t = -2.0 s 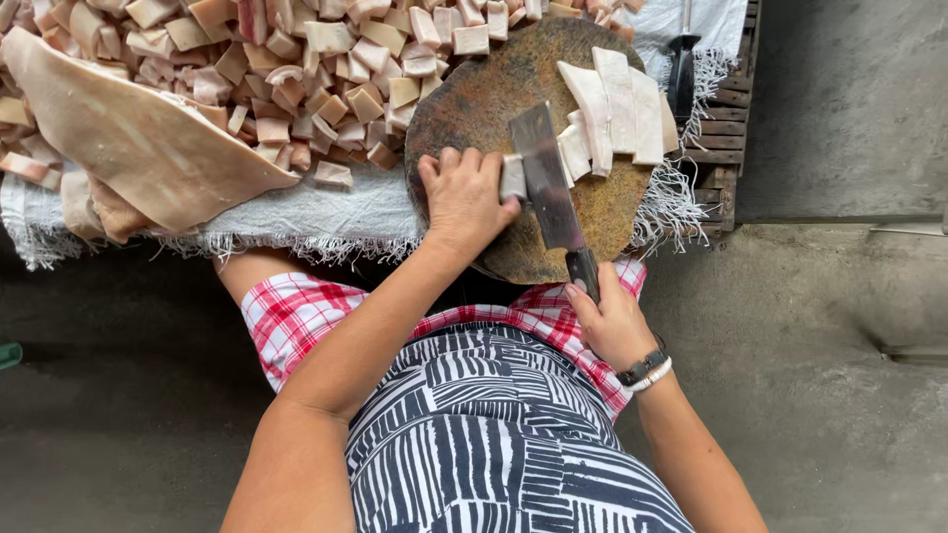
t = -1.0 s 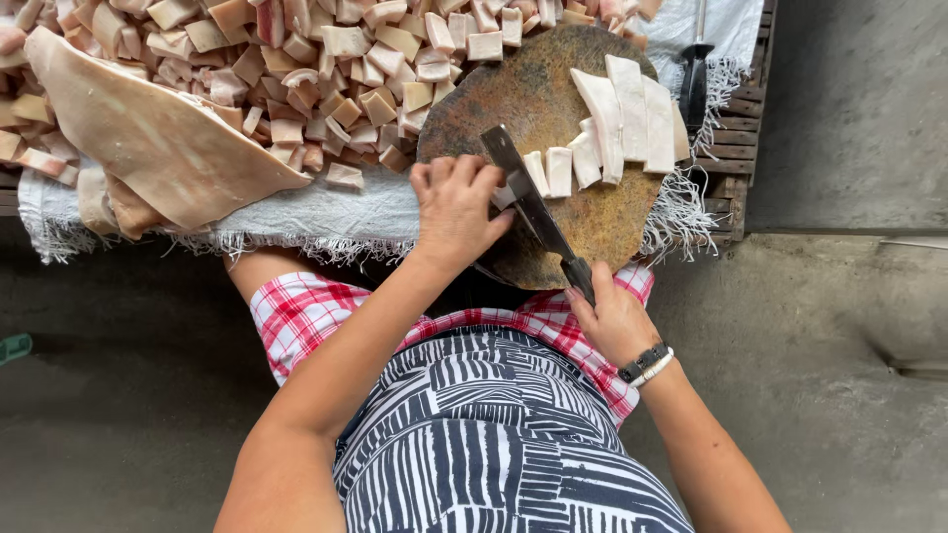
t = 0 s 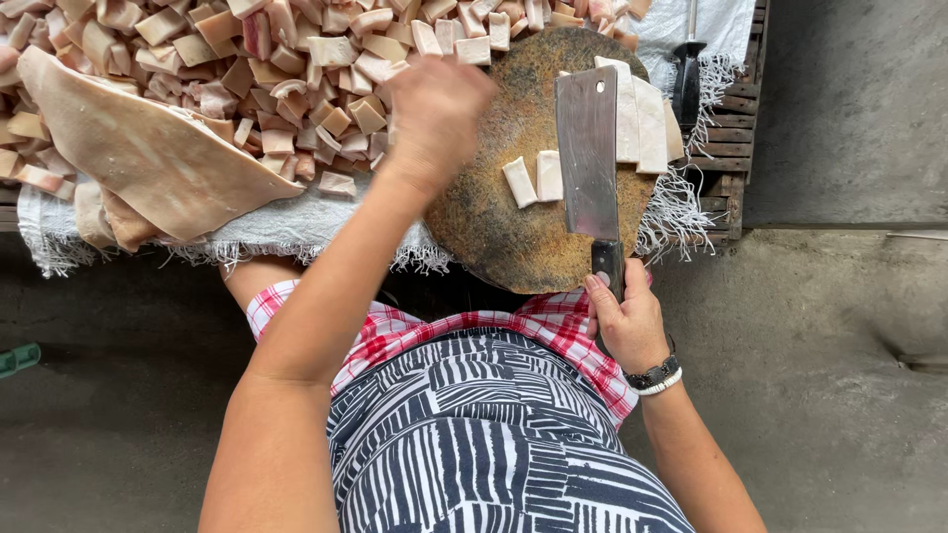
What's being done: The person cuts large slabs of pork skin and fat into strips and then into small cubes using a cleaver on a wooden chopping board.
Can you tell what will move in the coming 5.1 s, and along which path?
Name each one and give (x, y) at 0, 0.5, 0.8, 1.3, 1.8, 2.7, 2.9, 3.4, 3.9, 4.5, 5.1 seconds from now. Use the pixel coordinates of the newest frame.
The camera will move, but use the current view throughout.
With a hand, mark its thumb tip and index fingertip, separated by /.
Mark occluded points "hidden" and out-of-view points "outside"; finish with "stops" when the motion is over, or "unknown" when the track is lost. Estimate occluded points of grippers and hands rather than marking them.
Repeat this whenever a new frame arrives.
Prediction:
steel cleaver with black handle: (591, 163) (604, 124) (535, 202) (549, 170) (640, 146) (558, 185) (551, 188) (629, 124) (597, 166) (663, 127) (610, 124)
small pork fat piece: (550, 175) (550, 175) (550, 175) (550, 175) (550, 175) (550, 175) (542, 180) (534, 145) hidden hidden hidden
small pork fat piece: (575, 157) (575, 157) (575, 157) (575, 157) (575, 157) (575, 157) (575, 157) (575, 157) (575, 157) (575, 157) (538, 178)
left hand: (444, 109)/(467, 90) (514, 205)/(496, 180) (484, 193)/(478, 173) (481, 181)/(474, 155) (471, 137)/(475, 112) (485, 167)/(486, 137) (513, 177)/(510, 143) (501, 164)/(509, 121) (450, 93)/(449, 100) (525, 109)/(518, 90) (525, 194)/(514, 165)
right hand: (590, 278)/(599, 279) (603, 274)/(619, 265) (559, 299)/(584, 292) (567, 284)/(578, 279) (621, 275)/(632, 275) (568, 278)/(592, 274) (562, 283)/(585, 274) (615, 268)/(631, 263) (599, 288)/(612, 282) (638, 259)/(653, 255) (605, 248)/(619, 247)

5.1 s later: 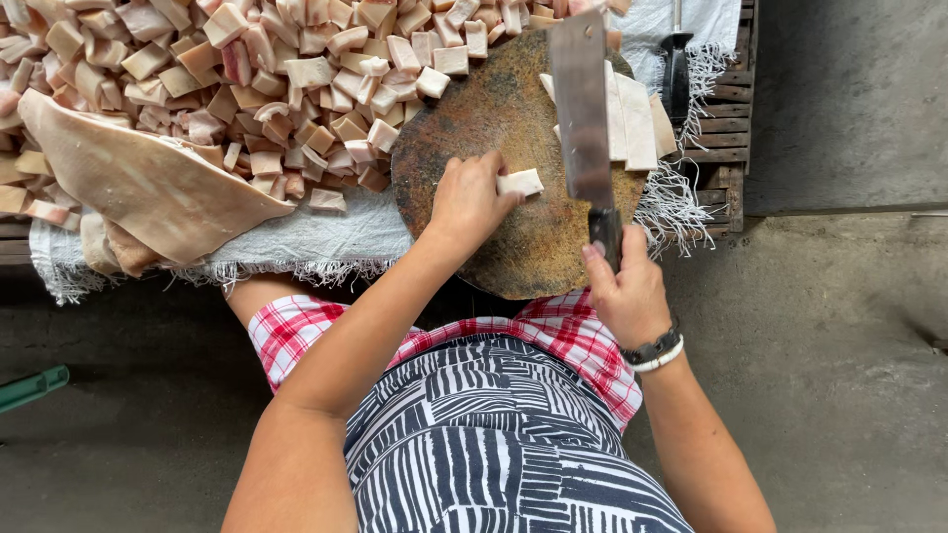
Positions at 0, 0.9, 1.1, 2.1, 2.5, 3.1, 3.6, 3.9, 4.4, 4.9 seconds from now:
steel cleaver with black handle: (585, 126) (559, 173) (584, 165) (652, 130) (612, 148) (578, 198) (625, 147) (543, 198) (600, 143) (567, 173)
small pork fat piece: (520, 184) (509, 164) (468, 138) hidden hidden hidden hidden hidden hidden hidden
long curved pork skin strip: (550, 89) (550, 89) (550, 89) (566, 127) (550, 160) stops
short pork fat strip: hidden hidden hidden hidden (516, 150) (505, 175) (513, 165) (506, 171) (486, 149) (503, 184)
left hand: (511, 200)/(499, 172) (502, 182)/(490, 160) (461, 146)/(456, 128) (572, 142)/(562, 123) (516, 140)/(520, 124) (504, 174)/(518, 134) (473, 142)/(473, 116) (500, 178)/(491, 147) (482, 153)/(477, 137) (494, 163)/(490, 156)
right hand: (589, 249)/(604, 247) (587, 285)/(605, 283) (603, 283)/(620, 280) (634, 270)/(647, 267) (605, 282)/(619, 277) (589, 299)/(601, 290) (589, 281)/(614, 271) (569, 294)/(591, 282) (599, 277)/(613, 269) (585, 293)/(603, 281)

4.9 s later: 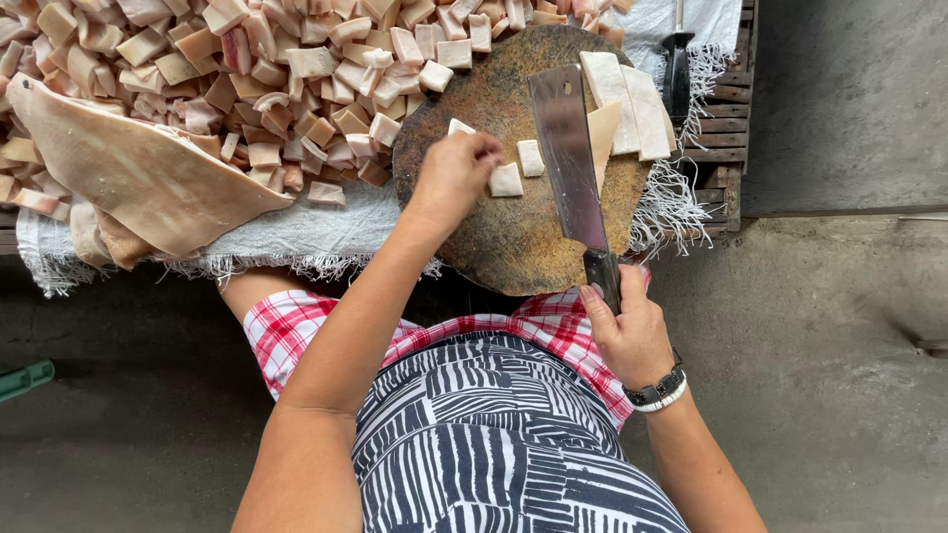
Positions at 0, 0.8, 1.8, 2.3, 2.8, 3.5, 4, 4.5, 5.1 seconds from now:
steel cleaver with black handle: (570, 169) (594, 160) (711, 107) (712, 123) (666, 138) (601, 165) (600, 197) (639, 158) (674, 137)
long curved pork skin strip: (601, 144) (601, 144) (601, 144) (620, 143) (540, 176) (517, 183) stops
short pork fat strip: (505, 181) (474, 149) hidden hidden hidden hidden hidden hidden hidden
left hand: (496, 159)/(492, 151) (465, 143)/(470, 137) (583, 127)/(587, 89) (600, 168)/(599, 170) (497, 213)/(502, 208) (484, 217)/(489, 210) (481, 226)/(485, 220) (493, 216)/(493, 214) (502, 216)/(503, 213)
right hand: (588, 289)/(605, 277) (610, 290)/(610, 282) (679, 239)/(690, 232) (673, 268)/(683, 261) (637, 285)/(659, 276) (617, 289)/(638, 277) (613, 307)/(629, 301) (625, 301)/(647, 294) (627, 296)/(646, 297)

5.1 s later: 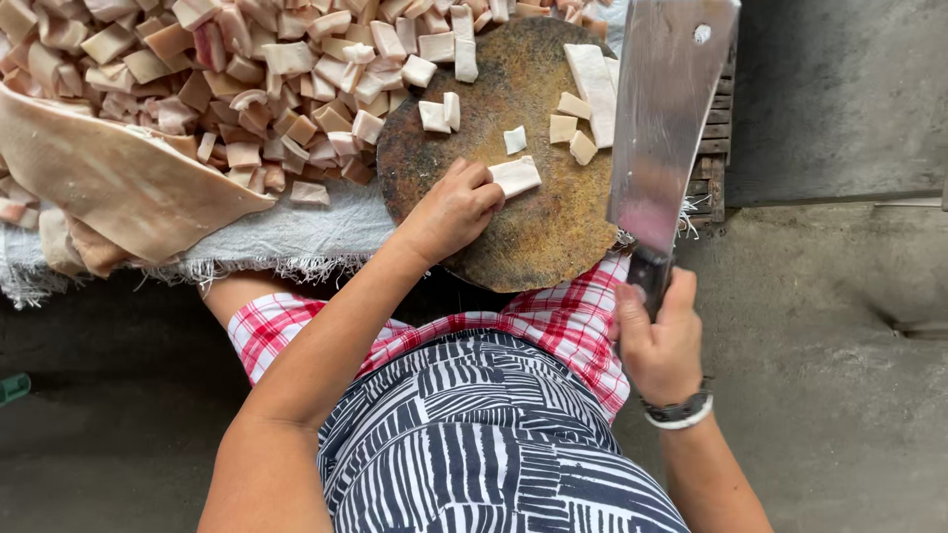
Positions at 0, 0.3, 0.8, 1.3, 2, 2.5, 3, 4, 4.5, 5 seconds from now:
steel cleaver with black handle: (667, 130) (562, 183) (559, 211) (634, 136) (569, 180) (529, 200) (623, 121) (744, 48) (706, 73) (574, 168)
long curved pork skin strip: (512, 178) (505, 171) (507, 178) (512, 173) (491, 160) (479, 162) hidden hidden hidden hidden
straight pork skin strip: (595, 93) (595, 93) (595, 93) (595, 93) (595, 93) (595, 93) (595, 93) (595, 93) (618, 114) (477, 180)
left hand: (493, 210)/(494, 207) (492, 213)/(493, 209) (494, 211)/(494, 205) (501, 211)/(494, 193) (486, 179)/(483, 148) (448, 166)/(442, 146) (537, 173)/(533, 130) unknown
right hand: (618, 292)/(637, 292) (585, 289)/(606, 281) (588, 306)/(607, 298) (608, 289)/(631, 277) (591, 289)/(608, 280) (566, 299)/(587, 291) (627, 264)/(645, 255) (690, 209)/(709, 201) (669, 222)/(688, 215) (588, 283)/(600, 274)

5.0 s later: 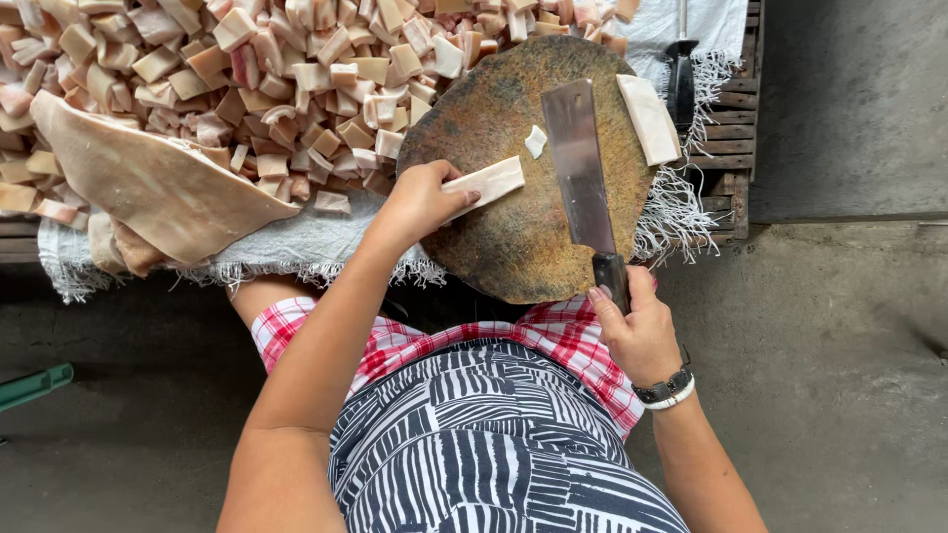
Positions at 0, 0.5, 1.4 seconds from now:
steel cleaver with black handle: (582, 178) (556, 211) (608, 152)
left hand: (479, 196)/(461, 181) (479, 195)/(472, 182) (490, 189)/(481, 174)

